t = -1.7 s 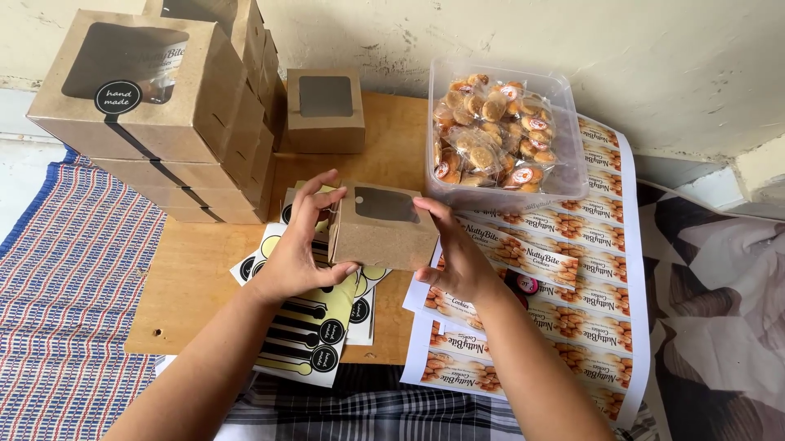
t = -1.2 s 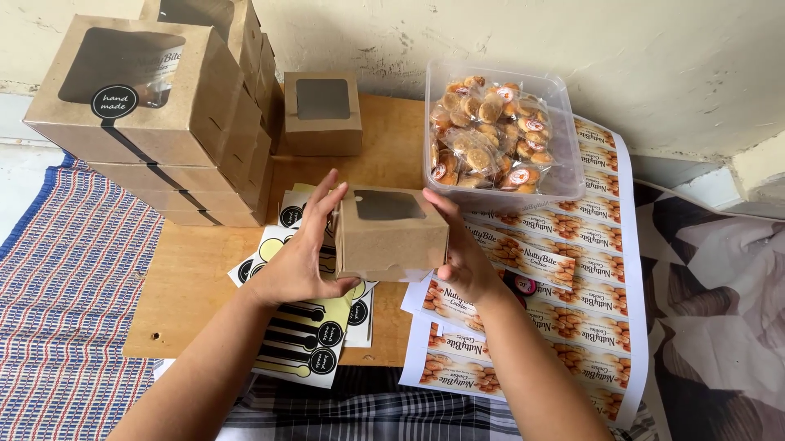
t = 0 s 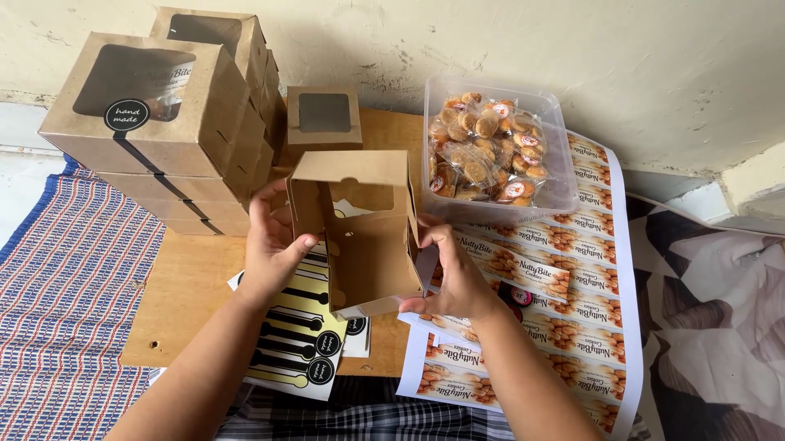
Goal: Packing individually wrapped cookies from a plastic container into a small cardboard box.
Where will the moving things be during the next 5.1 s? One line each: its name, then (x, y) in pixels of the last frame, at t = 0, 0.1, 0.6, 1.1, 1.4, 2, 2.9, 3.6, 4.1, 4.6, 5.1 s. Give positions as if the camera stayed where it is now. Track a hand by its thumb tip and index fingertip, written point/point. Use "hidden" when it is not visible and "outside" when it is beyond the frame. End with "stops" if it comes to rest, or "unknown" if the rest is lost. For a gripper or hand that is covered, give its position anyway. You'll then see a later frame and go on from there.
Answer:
small brown cardboard box with window lid: (359, 235) (361, 236) (365, 231) (376, 234) (378, 240) (369, 231) (367, 245) stops
left hand: (310, 237)/(284, 186) (309, 243)/(284, 187) (309, 233)/(288, 203) (321, 240)/(313, 220) (336, 252)/(316, 222) (341, 242)/(320, 192) (334, 240)/(341, 234) (324, 239)/(336, 227) (325, 239)/(334, 226) stops
right hand: (400, 312)/(423, 248) (402, 309)/(422, 244) (401, 312)/(420, 230) (448, 261)/(395, 238) (408, 276)/(411, 210) (403, 284)/(394, 224) (408, 249)/(404, 233) (367, 242)/(361, 226) (355, 241)/(353, 230) (343, 234)/(343, 241) (377, 243)/(371, 238)

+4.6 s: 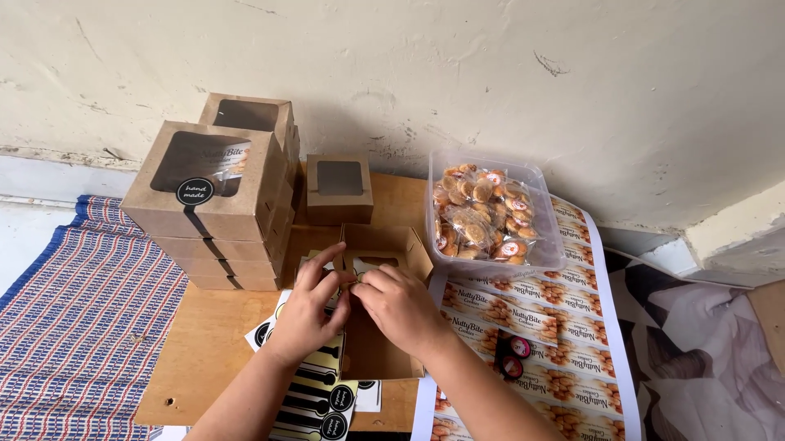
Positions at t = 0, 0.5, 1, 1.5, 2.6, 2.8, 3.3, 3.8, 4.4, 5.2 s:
small brown cardboard box with window lid: (378, 301) (379, 297) (383, 299) (383, 301) (386, 295) (387, 296) (394, 293) (397, 291) (393, 281) (390, 284)
left hand: (342, 294)/(352, 283) (342, 291)/(349, 278) (342, 288)/(349, 279) (344, 287)/(349, 278) (340, 285)/(352, 264) (338, 281)/(350, 262) (334, 264)/(354, 255) (358, 292)/(375, 291) (369, 266)/(385, 270) (378, 278)/(390, 281)
right hand: (361, 288)/(361, 294) (390, 296)/(384, 291) (398, 307)/(392, 296) (415, 322)/(407, 285) (428, 312)/(417, 283) (437, 309)/(426, 282) (452, 308)/(440, 290) (516, 259)/(503, 243) (444, 215)/(443, 197) (434, 207)/(438, 197)

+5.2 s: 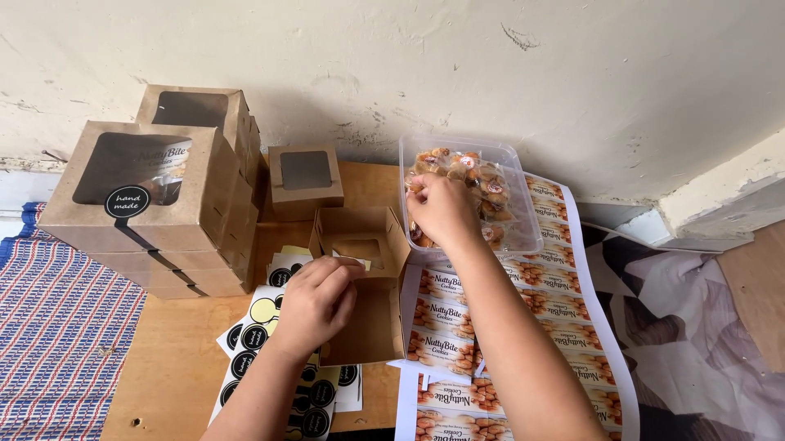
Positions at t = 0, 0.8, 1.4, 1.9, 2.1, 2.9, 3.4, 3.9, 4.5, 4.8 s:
wrapped cookie packet with round sticker: (420, 196) (379, 273) (370, 273) (383, 273) (389, 273) (375, 279) stops
left hand: (347, 279)/(360, 281) (358, 283)/(350, 243) (357, 277)/(348, 249) (364, 294)/(364, 266) (368, 282)/(361, 264) (357, 266)/(356, 266) (360, 270)/(358, 265) (359, 267)/(358, 267) stops
right hand: (404, 198)/(408, 186) (402, 262)/(403, 242) (385, 278)/(380, 266) (375, 280)/(378, 266) (381, 274)/(382, 263) (391, 264)/(383, 268) (390, 266)/(385, 264) (395, 262)/(387, 262) (396, 264)/(386, 261) (379, 283)/(380, 261)

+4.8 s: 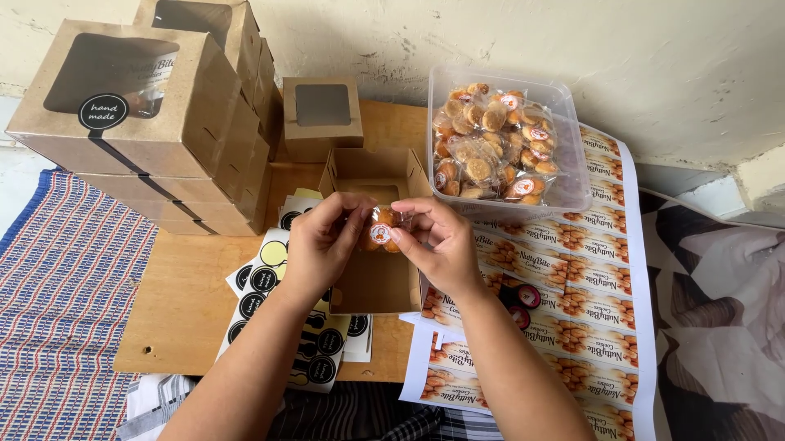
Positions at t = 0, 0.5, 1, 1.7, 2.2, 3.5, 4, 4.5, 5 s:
wrapped cookie packet with round sticker: (383, 230) (401, 209) (401, 209) (401, 213) (392, 224) (373, 251) (367, 274) (360, 292) (360, 296)
left hand: (366, 209)/(372, 207) (376, 223)/(371, 191) (375, 221)/(373, 205) (375, 222)/(367, 201) (385, 230)/(374, 186) (362, 241)/(364, 215) (370, 328)/(343, 292) (359, 322)/(338, 297) (362, 323)/(340, 297)
right hand: (392, 231)/(395, 207) (419, 212)/(430, 187) (415, 214)/(432, 181) (410, 217)/(430, 181) (414, 214)/(421, 192) (375, 251)/(372, 231) (370, 266)/(360, 254) (377, 293)/(364, 272) (376, 295)/(365, 275)

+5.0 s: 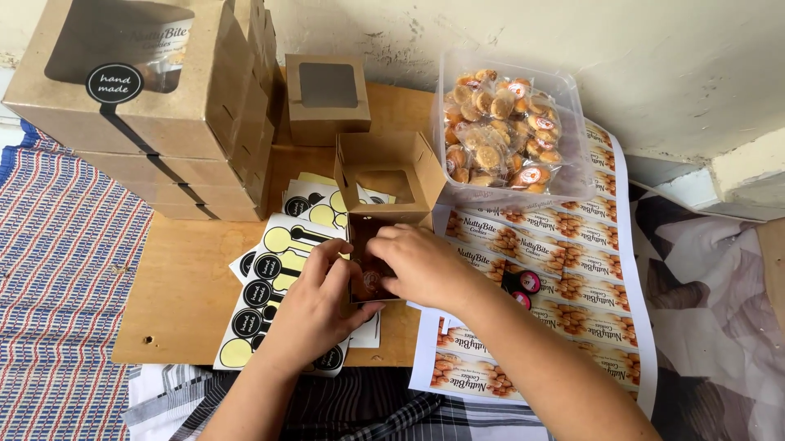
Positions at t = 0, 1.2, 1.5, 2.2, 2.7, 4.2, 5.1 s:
wrapped cookie packet with round sticker: hidden hidden hidden (499, 99) (502, 80) (411, 213) (416, 232)
left hand: (374, 307)/(354, 281) (357, 294)/(353, 272) (377, 307)/(383, 294) (495, 140)/(504, 95) (510, 95)/(501, 84) (384, 225)/(396, 211) (393, 230)/(391, 240)
right hand: (388, 280)/(376, 260) (620, 138)/(619, 123) (584, 153)/(574, 140) (589, 153)/(575, 141) (592, 149)/(578, 136) (404, 226)/(397, 208) (425, 218)/(409, 218)

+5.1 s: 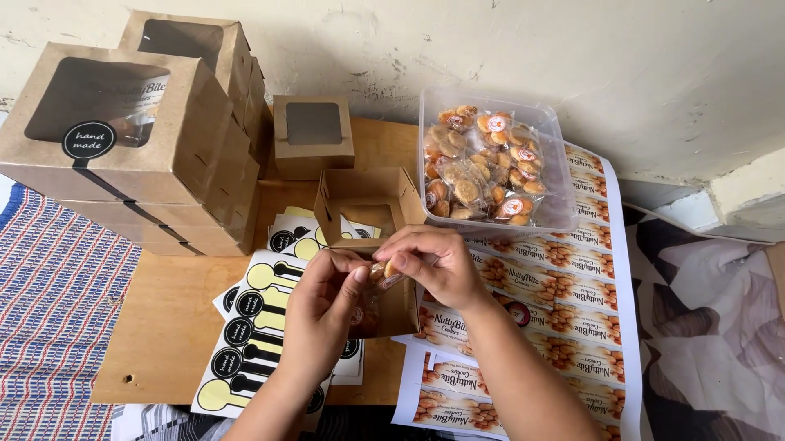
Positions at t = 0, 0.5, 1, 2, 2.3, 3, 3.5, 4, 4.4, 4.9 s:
wrapped cookie packet with round sticker: (385, 272) (387, 272) (383, 267) (377, 266) (375, 279) (377, 274) (382, 303) (389, 307) stops
left hand: (362, 271)/(361, 280) (363, 270)/(360, 281) (354, 265)/(350, 276) (355, 267)/(349, 239) (348, 261)/(352, 256) (383, 280)/(369, 253) (376, 312)/(374, 298) (373, 312)/(386, 288) (360, 309)/(370, 295) (359, 317)/(367, 317)
right hand: (393, 258)/(379, 258) (394, 243)/(382, 255) (395, 254)/(382, 242) (396, 243)/(388, 259) (383, 256)/(383, 274) (390, 248)/(392, 269) (408, 245)/(392, 255) (404, 251)/(396, 263) (402, 251)/(396, 264) (402, 252)/(403, 268)

